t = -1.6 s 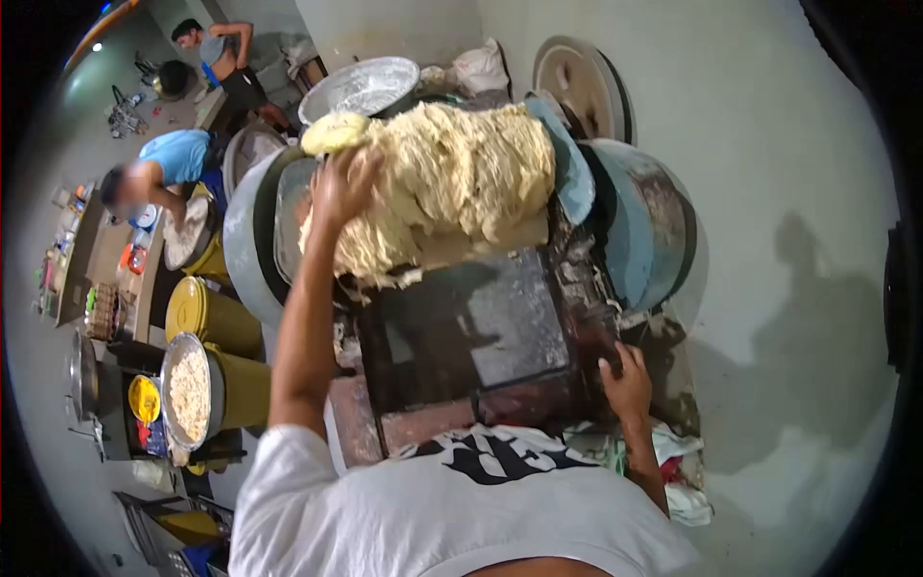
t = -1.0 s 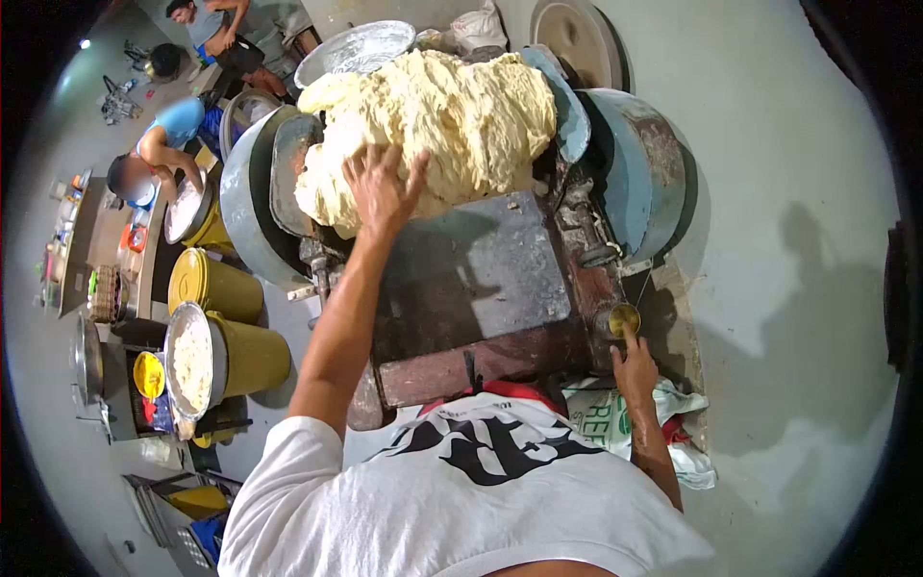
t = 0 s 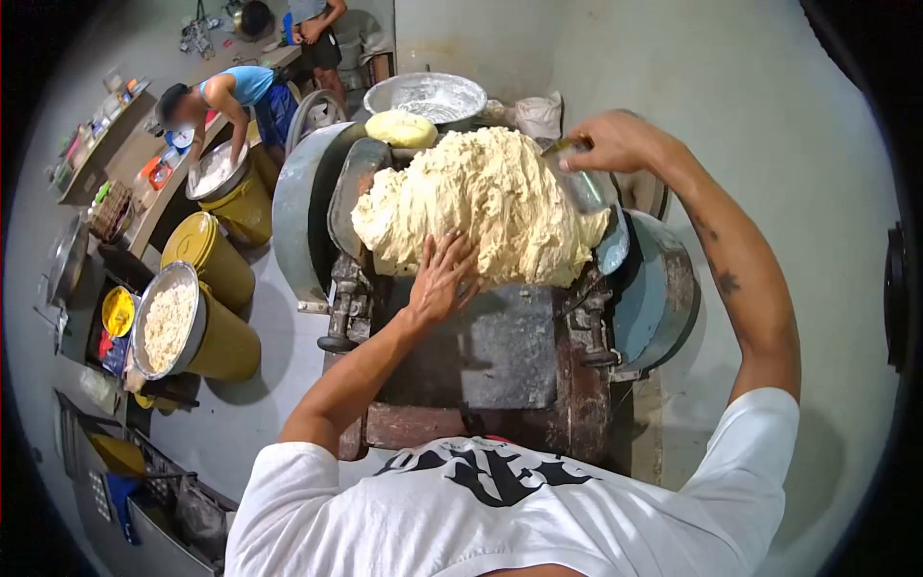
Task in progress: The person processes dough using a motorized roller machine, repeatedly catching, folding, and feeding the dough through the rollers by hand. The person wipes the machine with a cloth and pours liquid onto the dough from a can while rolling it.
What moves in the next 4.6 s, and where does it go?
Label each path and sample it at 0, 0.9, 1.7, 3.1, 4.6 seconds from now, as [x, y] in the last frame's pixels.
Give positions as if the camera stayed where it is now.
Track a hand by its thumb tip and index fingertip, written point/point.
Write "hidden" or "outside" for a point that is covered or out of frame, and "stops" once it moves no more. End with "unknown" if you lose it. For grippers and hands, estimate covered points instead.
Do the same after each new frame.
large mass of dough: [476, 205] [459, 211] [479, 201] [493, 204] [511, 203]
ribbed tin can: [580, 176] [482, 125] [562, 139] [651, 265] [608, 409]
left hand: [478, 277]/[477, 246] [449, 249]/[434, 215] [452, 251]/[435, 216] [443, 253]/[436, 214] [433, 215]/[442, 160]
right hand: [568, 164]/[579, 149] [451, 111]/[483, 102] [535, 122]/[560, 119] [656, 271]/[670, 282] [592, 284]/[603, 235]

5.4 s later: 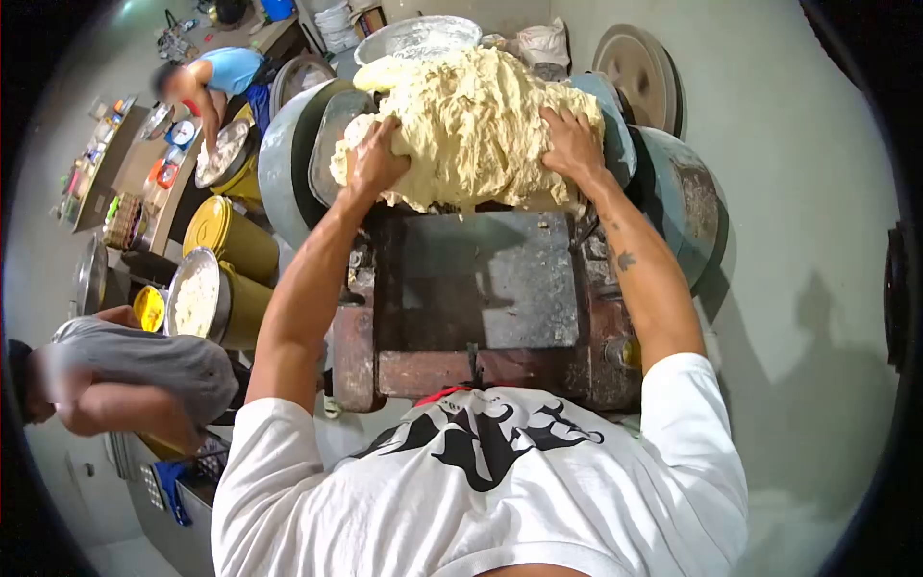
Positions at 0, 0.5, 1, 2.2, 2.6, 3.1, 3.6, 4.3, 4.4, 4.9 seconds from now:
large mass of dough: [469, 130] [467, 142] [464, 134] [460, 128] [465, 135] [450, 136] [470, 132] [468, 155] [469, 156] [481, 164]
left hand: [404, 156]/[398, 125] [415, 218]/[408, 198] [416, 214]/[409, 201] [419, 112]/[424, 85] [428, 167]/[411, 134] [434, 218]/[428, 152] [466, 146]/[475, 95] [471, 233]/[478, 185] [471, 251]/[480, 202] [475, 265]/[493, 244]
right hand: [557, 151]/[545, 114] [552, 194]/[558, 172] [540, 194]/[551, 172] [503, 99]/[502, 66] [532, 120]/[530, 97] [510, 205]/[512, 148] [496, 141]/[492, 90] [496, 222]/[508, 187] [496, 228]/[508, 196] [499, 263]/[509, 223]

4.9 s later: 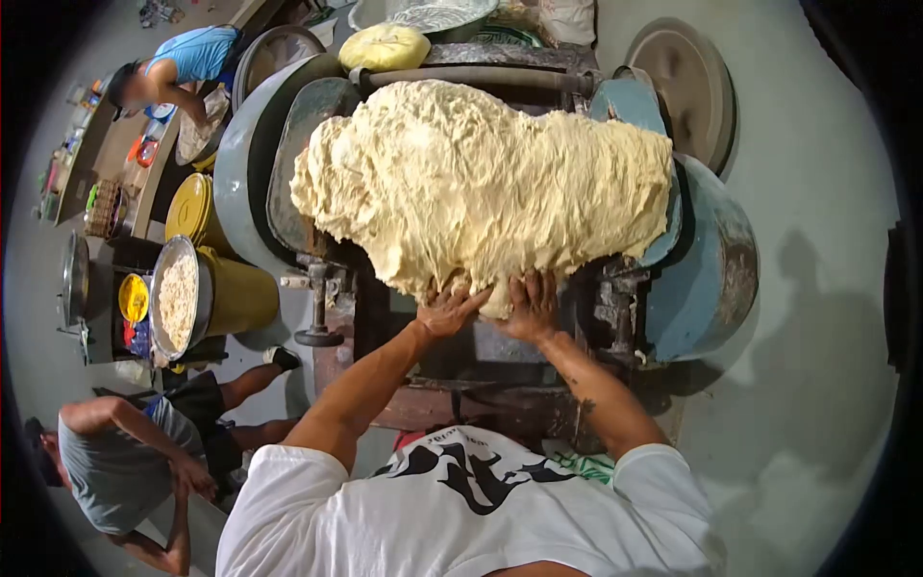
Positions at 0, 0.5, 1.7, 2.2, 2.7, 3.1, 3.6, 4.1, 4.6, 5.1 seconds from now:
large mass of dough: [483, 188] [480, 184] [485, 217] [486, 186] [486, 193] [482, 184] [481, 178] [472, 175] [465, 180] [489, 190]
left hand: [467, 308]/[489, 287] [463, 292]/[487, 279] [449, 313]/[453, 278] [395, 262]/[420, 244] [400, 272]/[425, 264] [398, 275]/[437, 256] [404, 241]/[435, 204] [418, 250]/[433, 244] [422, 257]/[432, 272] [460, 206]/[484, 107]
right hand: [493, 313]/[510, 279] [503, 280]/[503, 266] [552, 418]/[556, 400] [575, 286]/[539, 257] [578, 262]/[532, 242] [585, 292]/[540, 264] [569, 252]/[530, 218] [525, 244]/[508, 233] [506, 263]/[516, 247] [596, 441]/[613, 425]

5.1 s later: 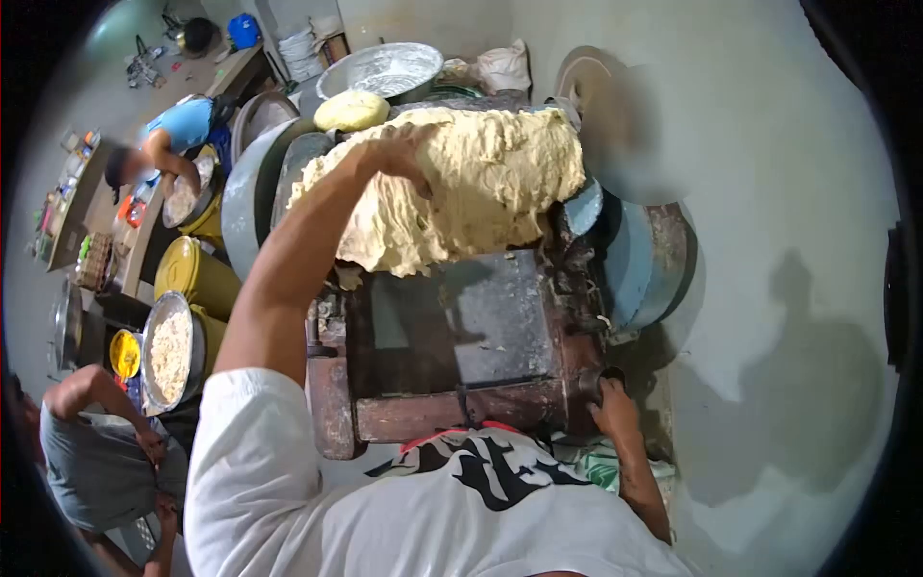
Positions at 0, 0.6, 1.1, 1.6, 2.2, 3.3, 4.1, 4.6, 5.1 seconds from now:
large mass of dough: [444, 185] [429, 189] [406, 180] [424, 177] [427, 183] [433, 176] [429, 165] [441, 171] [423, 166]
ribbed tin can: [601, 382] [573, 368] [483, 159] [547, 97] [510, 109] [531, 96] [533, 101] [560, 92] [499, 86]
left hand: [423, 196]/[433, 125] [436, 211]/[418, 184] [423, 211]/[404, 176] [467, 148]/[460, 108] [430, 145]/[419, 125] [456, 164]/[456, 109] [491, 205]/[475, 134] [502, 132]/[507, 97] [411, 158]/[390, 125]
right hand: [591, 404]/[604, 385] [581, 390]/[589, 369] [451, 160]/[467, 139] [515, 97]/[528, 84] [472, 115]/[479, 96] [498, 98]/[509, 82] [496, 104]/[503, 88] [528, 98]/[529, 82] [455, 96]/[469, 81]

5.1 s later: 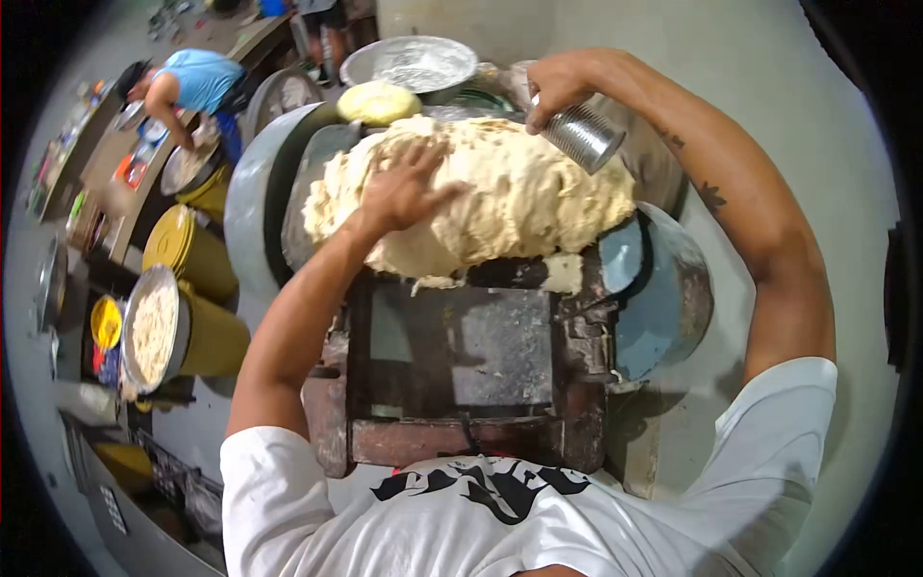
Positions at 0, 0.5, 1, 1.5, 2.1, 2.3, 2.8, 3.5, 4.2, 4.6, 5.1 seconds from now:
large mass of dough: [469, 195] [459, 207] [472, 193] [496, 199] [477, 182] [479, 185] [457, 179] stops
ribbed tin can: [580, 133] [443, 132] [633, 129] [648, 437] [633, 439] [615, 439] [541, 435] [169, 438] [235, 466] [214, 434] [204, 313]
left hand: [465, 190]/[442, 143] [390, 182]/[372, 135] [385, 192]/[367, 159] [403, 259]/[387, 191] [410, 216]/[401, 168] [402, 214]/[396, 168] [384, 382]/[380, 354] [245, 444]/[249, 446] [233, 478]/[236, 477] [196, 459]/[198, 459] [167, 463]/[170, 467]
right hand: [533, 134]/[547, 117] [390, 150]/[413, 123] [591, 101]/[619, 95] [626, 443]/[627, 442] [602, 453]/[614, 441] [604, 453]/[614, 443] [549, 448]/[552, 438] [188, 439]/[189, 433] [255, 470]/[260, 462] [229, 441]/[235, 438] [213, 312]/[216, 310]

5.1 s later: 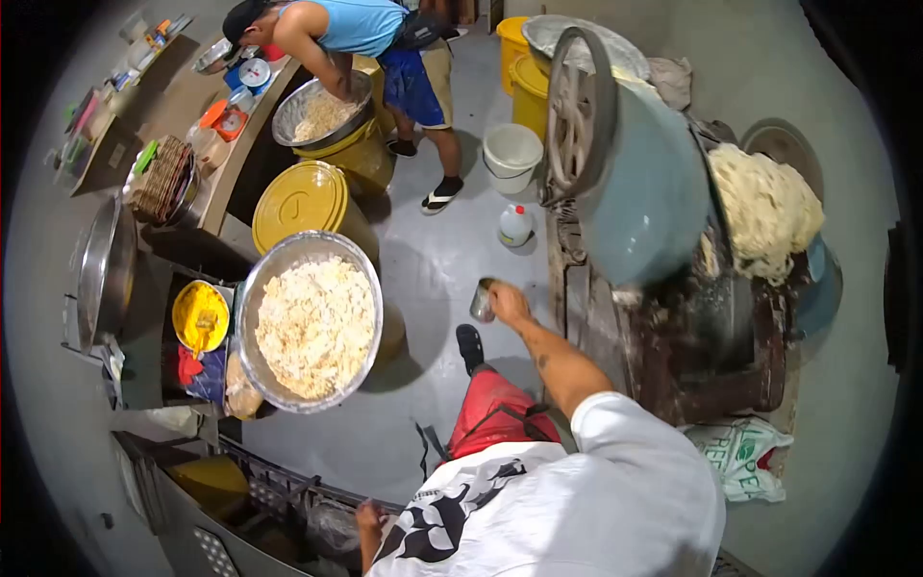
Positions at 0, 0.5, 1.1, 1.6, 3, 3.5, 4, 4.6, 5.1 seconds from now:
large mass of dough: [764, 209] [764, 209] [764, 209] [764, 209] [781, 229] [790, 224] [782, 228] [785, 242] [764, 228]
ribbed tin can: [485, 299] [501, 119] hidden hidden hidden hidden hidden hidden hidden
left hand: [375, 504]/[378, 507] [350, 493]/[353, 497] [411, 473]/[407, 460] [754, 359]/[788, 307] [794, 287]/[804, 264] [816, 267]/[822, 223] [810, 233]/[809, 204] [808, 244]/[814, 235] [817, 227]/[820, 214]
right hand: [491, 296]/[492, 294] [477, 158]/[488, 154] [609, 457]/[608, 449] [778, 392]/[795, 363] [803, 283]/[815, 268] [823, 256]/[828, 220] [820, 228]/[818, 206] [814, 288]/[808, 280] [784, 257]/[774, 246]

